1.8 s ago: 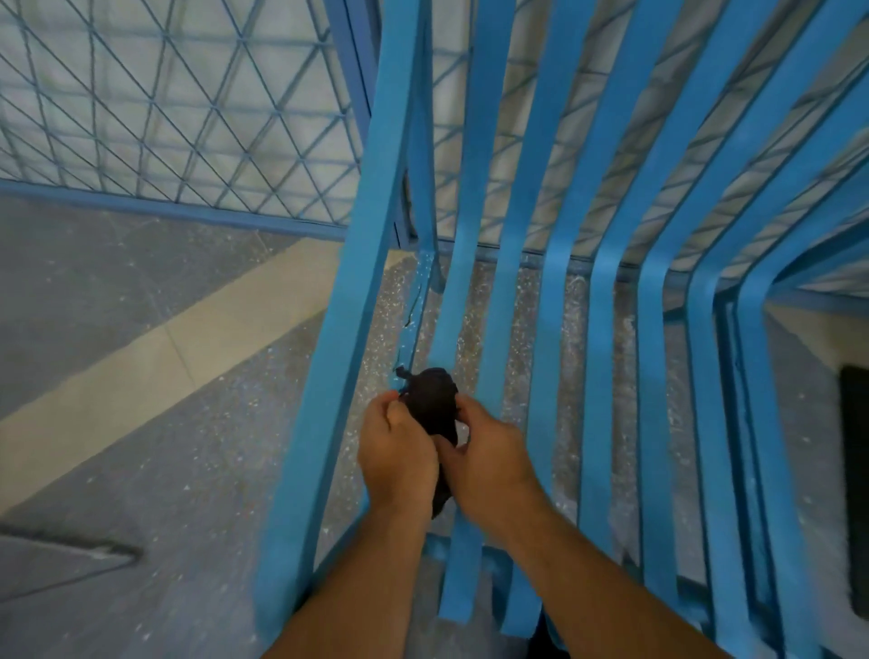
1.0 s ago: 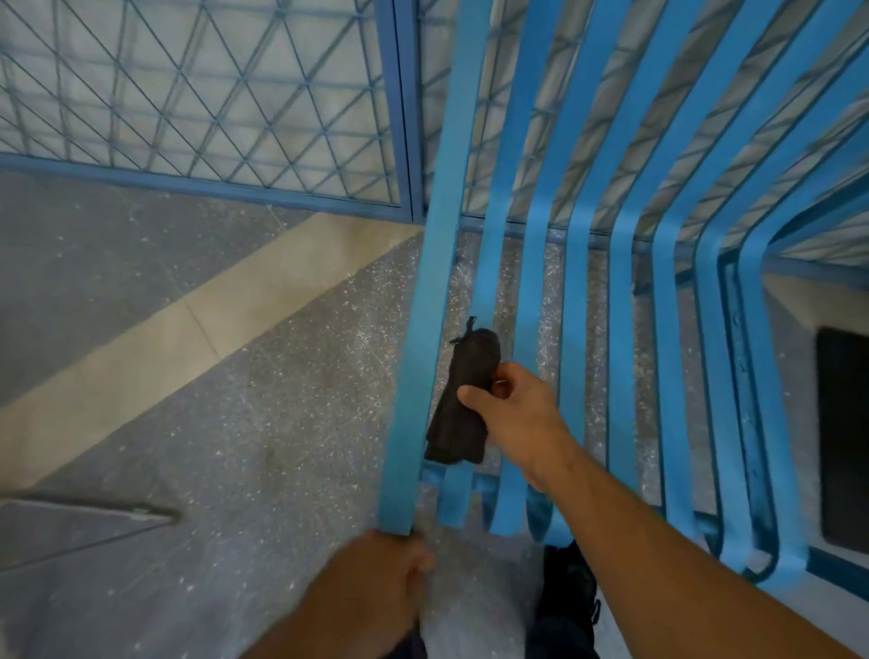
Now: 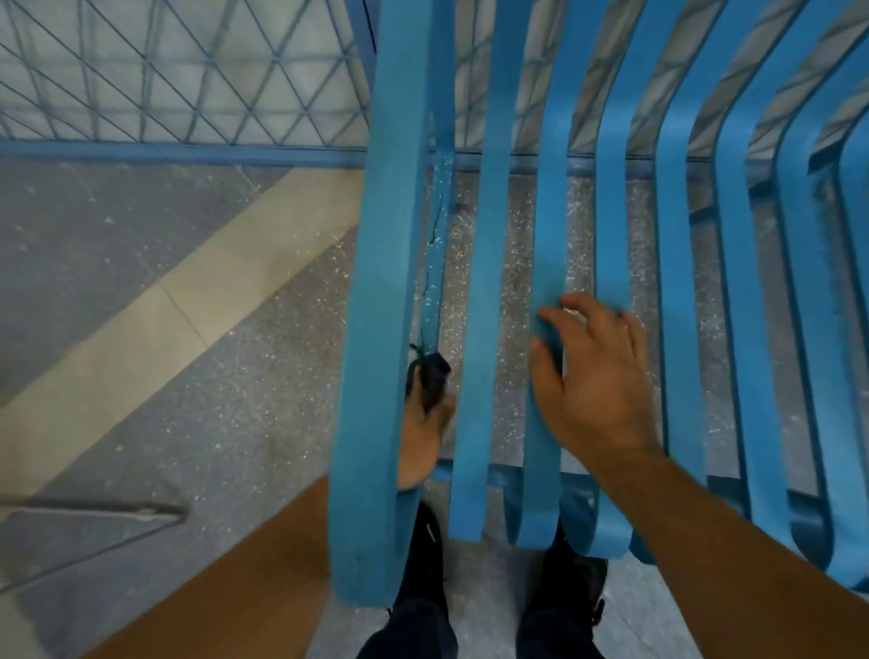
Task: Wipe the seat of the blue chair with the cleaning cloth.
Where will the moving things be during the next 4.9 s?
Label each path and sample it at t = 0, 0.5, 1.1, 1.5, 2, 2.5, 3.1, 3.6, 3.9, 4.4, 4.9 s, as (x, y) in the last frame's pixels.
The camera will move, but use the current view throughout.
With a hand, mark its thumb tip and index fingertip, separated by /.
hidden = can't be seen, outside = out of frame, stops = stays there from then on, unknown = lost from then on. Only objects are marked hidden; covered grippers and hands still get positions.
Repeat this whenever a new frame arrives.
dark cleaning cloth: (432, 378) (430, 385) (430, 385) (428, 398) (429, 391) (431, 343) (435, 341) (442, 350) (437, 317) (437, 322) (440, 337)
left hand: (441, 380)/(420, 370) (452, 413)/(419, 398) (454, 423)/(416, 396) (446, 437)/(423, 412) (453, 438)/(412, 398) (459, 336)/(427, 342) (471, 337)/(440, 341) (467, 332)/(431, 333) (465, 312)/(442, 317) (455, 310)/(439, 323) (451, 310)/(428, 317)
right hand: (538, 336)/(549, 310) (521, 334)/(546, 304) (517, 332)/(545, 302) (515, 330)/(547, 303) (512, 331)/(547, 303) (510, 334)/(547, 304) (513, 335)/(546, 306) (511, 336)/(544, 285) (509, 332)/(543, 281) (500, 238)/(536, 188) (501, 239)/(537, 188)

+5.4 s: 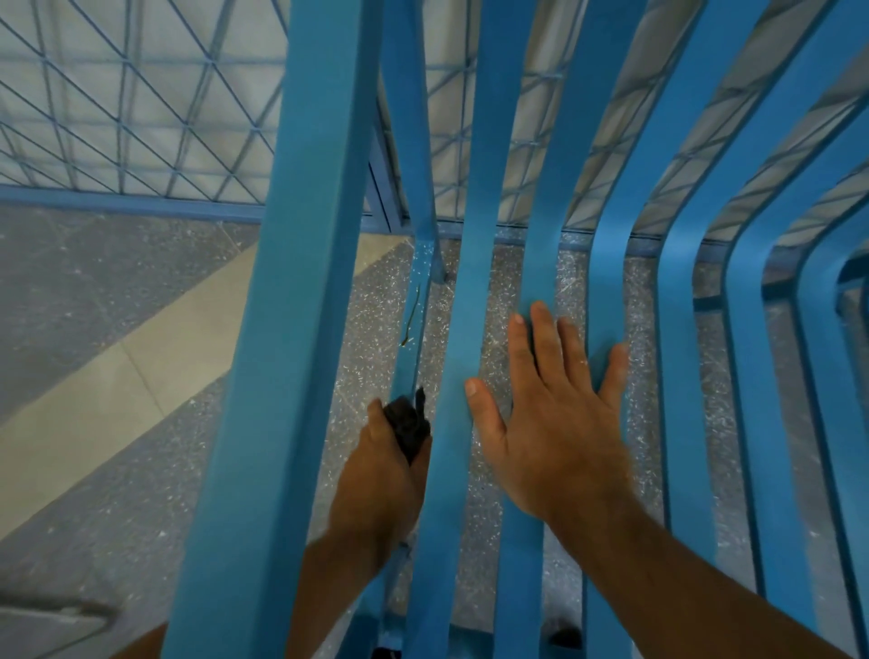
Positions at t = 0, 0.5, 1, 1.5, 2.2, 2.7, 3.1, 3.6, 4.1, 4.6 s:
dark cleaning cloth: (407, 427) (416, 354) (420, 325) (419, 333) (413, 356) (425, 323) (431, 283) (431, 256) (432, 253) (418, 290)
left hand: (437, 416)/(399, 394) (446, 354)/(412, 346) (440, 329)/(398, 300) (439, 334)/(394, 301) (443, 365)/(386, 328) (453, 358)/(406, 304) (443, 318)/(413, 266) (439, 254)/(423, 264) (438, 250)/(418, 248) (406, 237)/(430, 266)
right hand: (472, 376)/(518, 317) (475, 380)/(520, 325) (476, 381)/(521, 329) (476, 383)/(521, 331) (473, 374)/(515, 326) (478, 310)/(511, 268) (477, 313)/(512, 277) stops

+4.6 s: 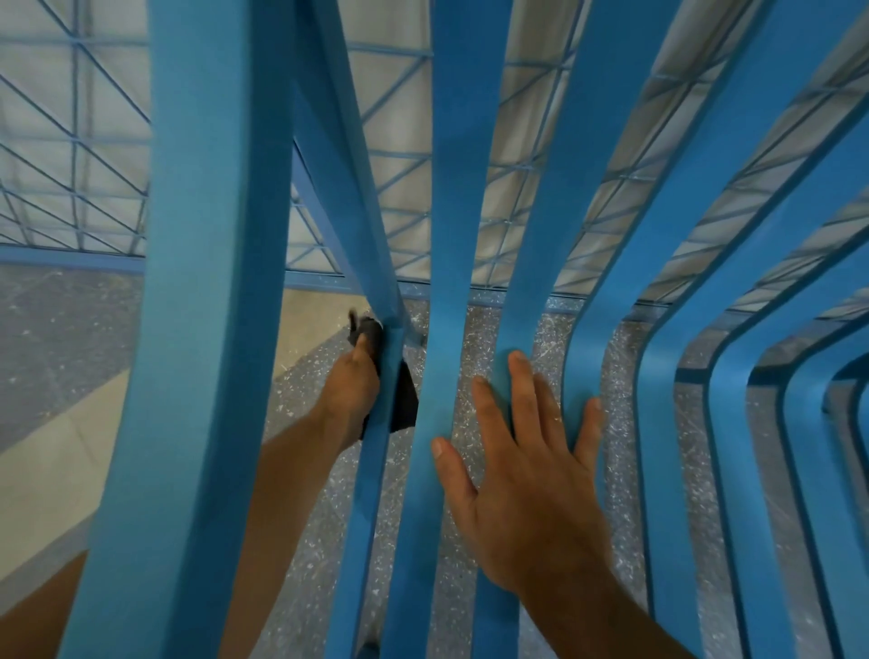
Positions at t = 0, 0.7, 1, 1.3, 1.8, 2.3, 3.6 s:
dark cleaning cloth: (384, 380) (398, 349) (400, 363) (399, 377) (386, 406) (348, 583) hidden
left hand: (371, 326)/(398, 352) (411, 352)/(389, 337) (403, 327)/(404, 338) (424, 406)/(384, 360) (385, 378)/(391, 382) (351, 586)/(338, 580) unknown

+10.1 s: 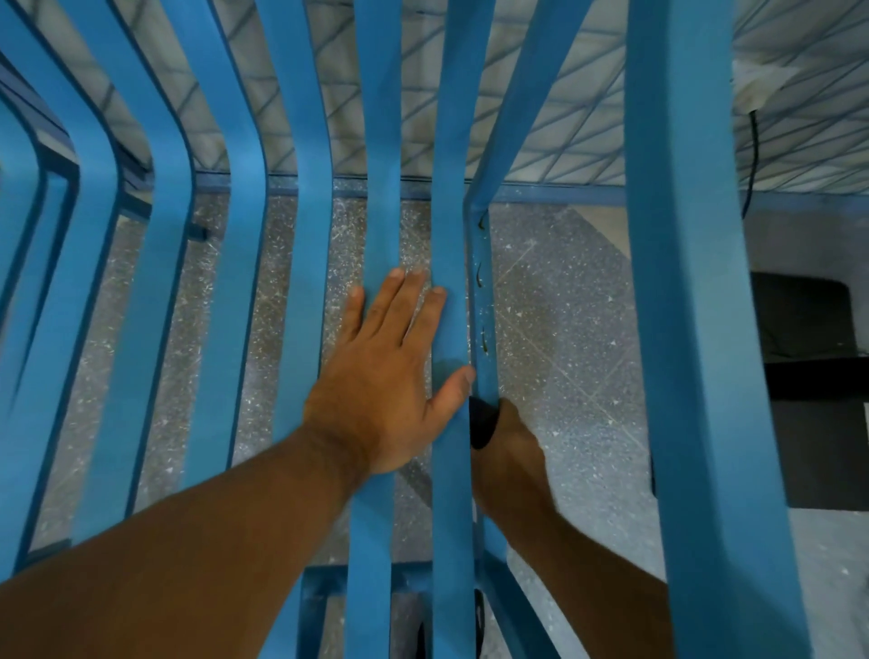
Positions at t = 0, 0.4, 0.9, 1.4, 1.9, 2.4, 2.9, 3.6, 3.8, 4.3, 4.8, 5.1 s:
dark cleaning cloth: (483, 421) (481, 337) (482, 354) (484, 387) (481, 325) (483, 335) (482, 342) (481, 311) (479, 247) (480, 217) (473, 233) (479, 217)
left hand: (468, 365)/(436, 282) (472, 367)/(435, 281) (470, 366)/(433, 283) (470, 366)/(434, 285) (469, 368)/(433, 287) (467, 366)/(433, 288) (469, 369)/(433, 288) (476, 292)/(428, 213) (475, 293)/(431, 220) (472, 296)/(424, 229) stops
right hand: (446, 410)/(469, 411) (458, 340)/(472, 358) (456, 353)/(473, 370) (450, 377)/(473, 378) (450, 327)/(477, 329) (459, 322)/(477, 353) (449, 341)/(460, 340) (455, 305)/(460, 316) (455, 241)/(460, 277) (451, 208)/(468, 220) (457, 249)/(471, 224) (452, 214)/(477, 229)

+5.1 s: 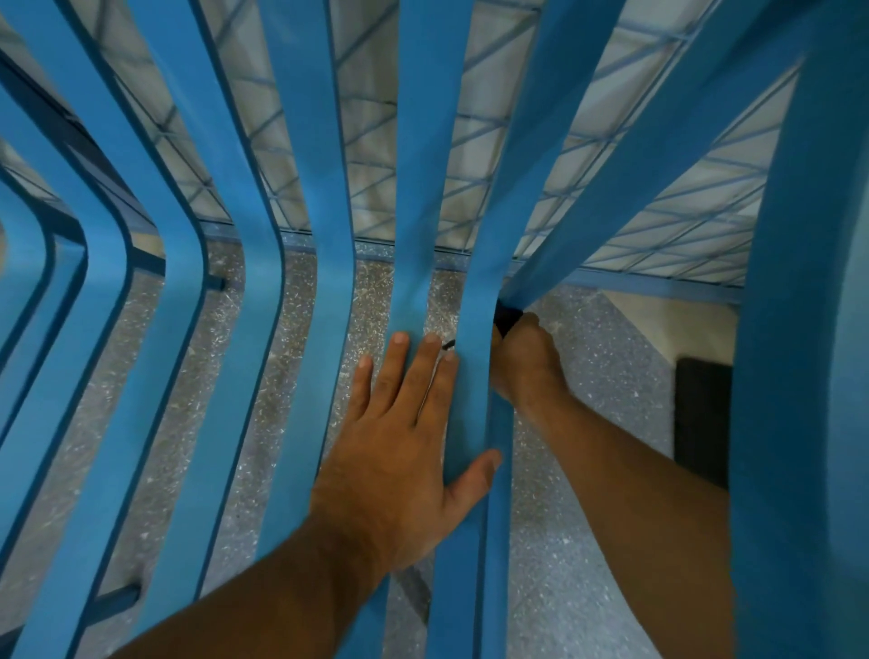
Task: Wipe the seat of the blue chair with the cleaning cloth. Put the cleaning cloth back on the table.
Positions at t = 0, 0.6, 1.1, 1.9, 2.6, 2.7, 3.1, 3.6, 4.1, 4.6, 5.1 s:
dark cleaning cloth: (506, 321) (503, 378) (502, 376) (506, 334) (496, 531) (495, 557) (490, 616) outside hidden hidden hidden
left hand: (492, 450)/(444, 356) (495, 451)/(444, 355) (496, 449)/(444, 352) (497, 447)/(443, 350) (495, 450)/(443, 345) (496, 453)/(444, 344) (481, 463)/(439, 375) outside unknown
right hand: (478, 317)/(503, 330) (467, 381)/(489, 380) (479, 385)/(498, 363) (473, 339)/(496, 365) (458, 532)/(487, 530) (463, 565)/(491, 563) (471, 626)/(505, 634) outside unknown

